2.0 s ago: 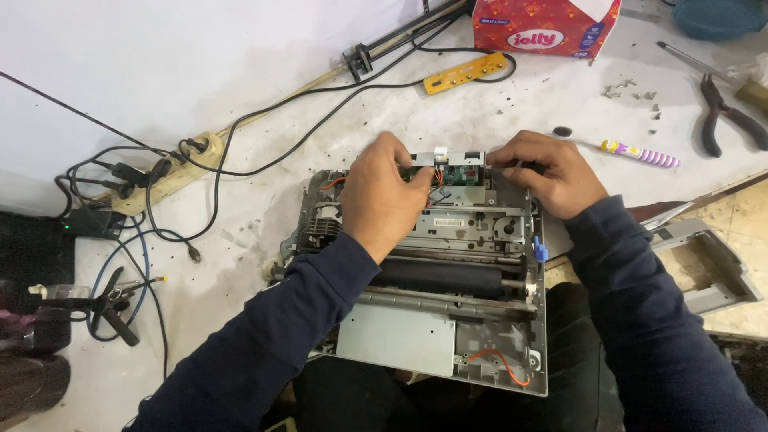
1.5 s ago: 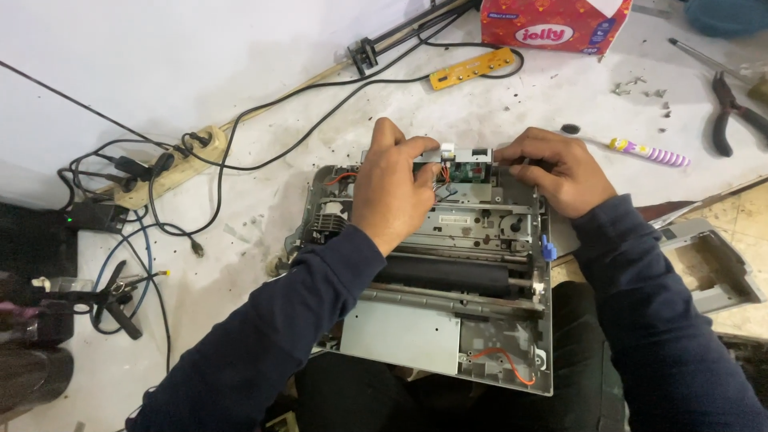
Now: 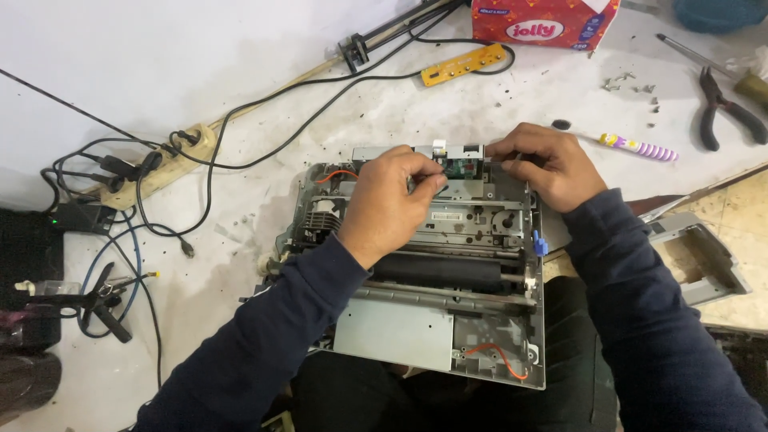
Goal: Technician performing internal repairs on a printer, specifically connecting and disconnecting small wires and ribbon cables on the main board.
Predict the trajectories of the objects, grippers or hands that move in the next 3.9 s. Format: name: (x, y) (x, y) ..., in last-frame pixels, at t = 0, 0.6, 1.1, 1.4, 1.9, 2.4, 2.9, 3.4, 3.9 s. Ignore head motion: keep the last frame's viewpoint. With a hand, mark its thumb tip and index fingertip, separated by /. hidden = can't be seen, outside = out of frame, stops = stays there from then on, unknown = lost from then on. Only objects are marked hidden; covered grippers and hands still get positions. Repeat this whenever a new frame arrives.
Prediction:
main board in silver metal bracket: (419, 156) (423, 155) (424, 158) (430, 160) (463, 142) (443, 148) (427, 152) (419, 156) (418, 154)
left hand: (436, 176)/(439, 173) (428, 162)/(434, 171) (372, 153)/(366, 158) (352, 151)/(340, 151) (341, 177)/(326, 184) (381, 160)/(357, 170) (427, 189)/(406, 195) (417, 195)/(411, 203) (406, 178)/(395, 198)
right hand: (502, 164)/(489, 153) (502, 164)/(489, 152) (504, 161)/(490, 157) (507, 164)/(502, 159) (524, 147)/(525, 148) (512, 152)/(508, 151) (504, 156)/(495, 154) (501, 156)/(489, 154) (502, 158)/(487, 153)

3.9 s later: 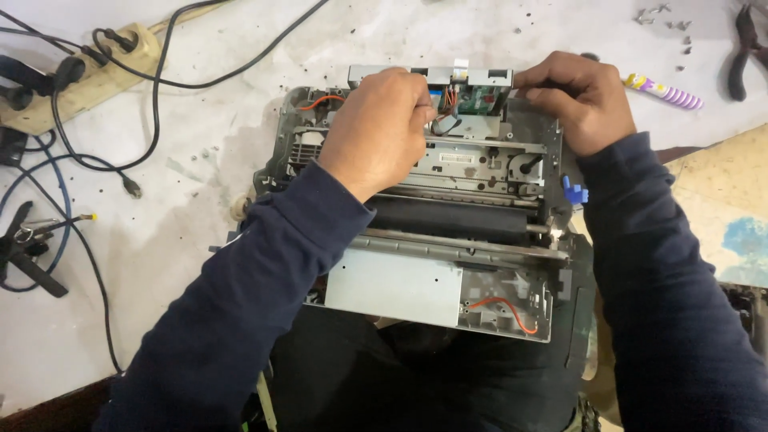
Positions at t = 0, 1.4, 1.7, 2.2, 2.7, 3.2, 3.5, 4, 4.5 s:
left hand: (422, 109)/(409, 132) (456, 154)/(467, 143) (460, 148)/(463, 142) (441, 137)/(439, 124) (428, 146)/(429, 140) (429, 107)/(429, 107) (439, 100)/(436, 105) (442, 94)/(428, 107) (430, 112)/(423, 118)
right hand: (535, 92)/(515, 85) (532, 71)/(511, 75) (536, 58)/(510, 65) (536, 62)/(509, 70) (535, 64)/(507, 66) (534, 68)/(507, 73) (534, 66)/(509, 71) (531, 81)/(515, 83) (530, 93)/(520, 89)

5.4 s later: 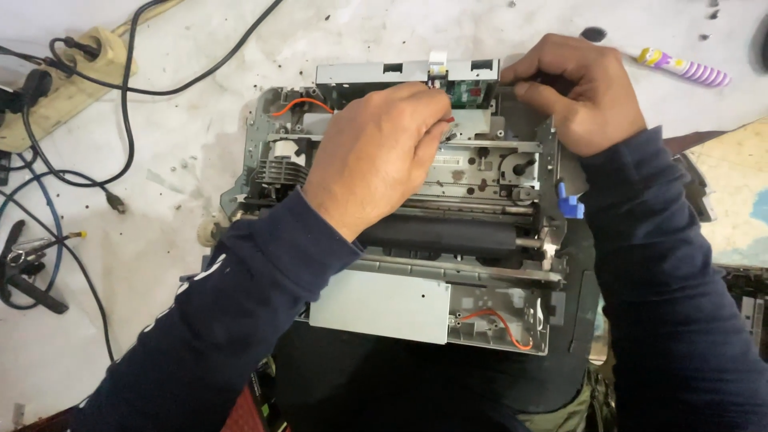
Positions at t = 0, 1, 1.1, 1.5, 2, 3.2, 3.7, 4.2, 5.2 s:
main board in silver metal bracket: (409, 78) (410, 79) (410, 78) (410, 76) (411, 78) (410, 77) (408, 76) (408, 78) (428, 78)
bundle of thin colored wires with connectors: (444, 101) (421, 119) (422, 118) (426, 112) (425, 114) (431, 95) (434, 90) (430, 93) (415, 114)
left hand: (442, 120)/(431, 133) (417, 140)/(422, 124) (423, 144)/(419, 130) (413, 137)/(409, 137) (437, 140)/(418, 144) (429, 120)/(412, 137) (450, 140)/(436, 147) (417, 122)/(419, 118) (396, 144)/(410, 121)
right hand: (520, 86)/(505, 78) (521, 85)/(507, 81) (521, 86)/(506, 81) (520, 84)/(505, 79) (520, 83)/(505, 79) (525, 73)/(505, 69) (524, 71)/(503, 66) (522, 71)/(502, 67) (521, 78)/(519, 80)

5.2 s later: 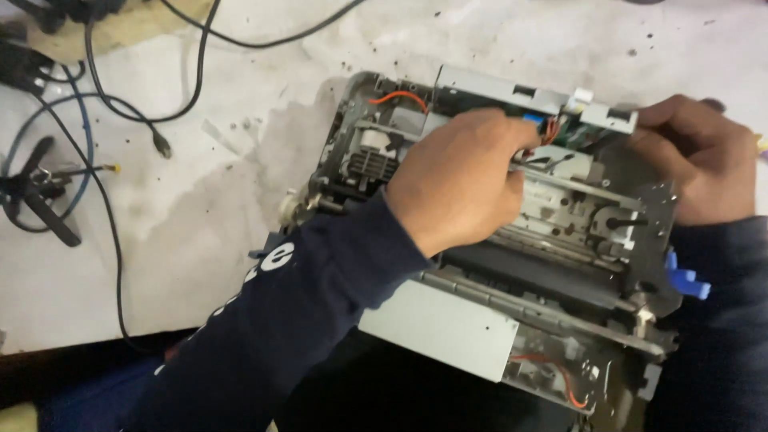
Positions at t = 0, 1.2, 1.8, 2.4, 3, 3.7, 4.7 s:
main board in silver metal bracket: (534, 104) (554, 81) (543, 103) (557, 83) (556, 85) (554, 82) (617, 42)
bundle of thin colored wires with connectors: (541, 144) (551, 127) (545, 139) (544, 147) (561, 122) (553, 130) (562, 122)
left hand: (512, 168)/(529, 149) (517, 163)/(504, 165) (526, 167)/(521, 129) (502, 167)/(520, 156) (551, 156)/(563, 131) (532, 167)/(530, 154) (559, 164)/(564, 157)
right hand: (638, 131)/(635, 133) (646, 111)/(647, 78) (633, 126)/(642, 96) (654, 112)/(645, 79) (652, 115)/(661, 81) (648, 116)/(659, 79) (684, 92)/(684, 62)

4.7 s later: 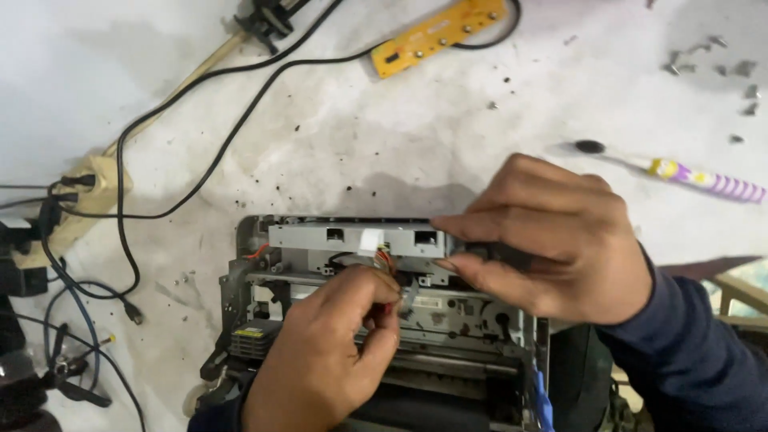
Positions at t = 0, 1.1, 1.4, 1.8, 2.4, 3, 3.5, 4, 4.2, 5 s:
main board in silver metal bracket: (358, 240) (358, 239) (360, 241) (363, 245) (368, 257) (365, 255) (361, 250) (361, 238) stops
bundle of thin colored wires with connectors: (386, 268) (388, 272) (386, 270) (389, 292) (433, 293) (409, 300) (393, 270) (388, 273) (388, 274) (386, 294)
left hand: (391, 316)/(390, 312) (381, 327)/(376, 342) (364, 296)/(365, 300) (399, 301)/(397, 285) (443, 300)/(435, 297) (413, 309)/(416, 292) (390, 304)/(400, 288) (382, 299)/(388, 292) (384, 300)/(387, 293) (413, 326)/(412, 315)
right hand: (444, 264)/(440, 226) (447, 262)/(441, 221) (448, 265)/(444, 223) (469, 266)/(446, 231) (470, 263)/(464, 246) (468, 263)/(461, 244) (459, 277)/(451, 242) (457, 267)/(455, 238) stops

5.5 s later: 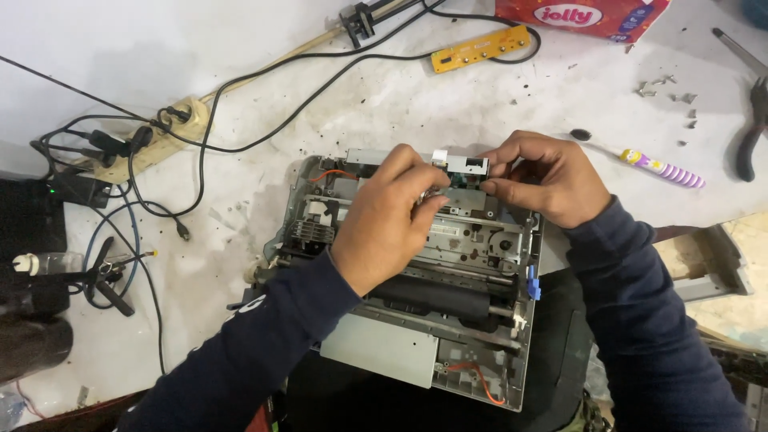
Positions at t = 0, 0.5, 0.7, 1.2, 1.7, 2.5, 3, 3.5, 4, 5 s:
bundle of thin colored wires with connectors: (434, 190) (435, 184) (437, 186) (446, 182) (455, 186) (453, 184) (455, 184) (458, 185) (452, 189) (447, 188)
left hand: (440, 198)/(438, 189) (439, 196)/(437, 197) (441, 195)/(439, 204) (450, 189)/(431, 212) (447, 192)/(429, 211) (448, 188)/(447, 202) (447, 189)/(444, 204) (456, 188)/(452, 191) (448, 196)/(455, 195) (447, 195)/(444, 206)
right hand: (483, 195)/(484, 169) (484, 192)/(484, 169) (483, 191)/(484, 168) (509, 174)/(488, 172) stops

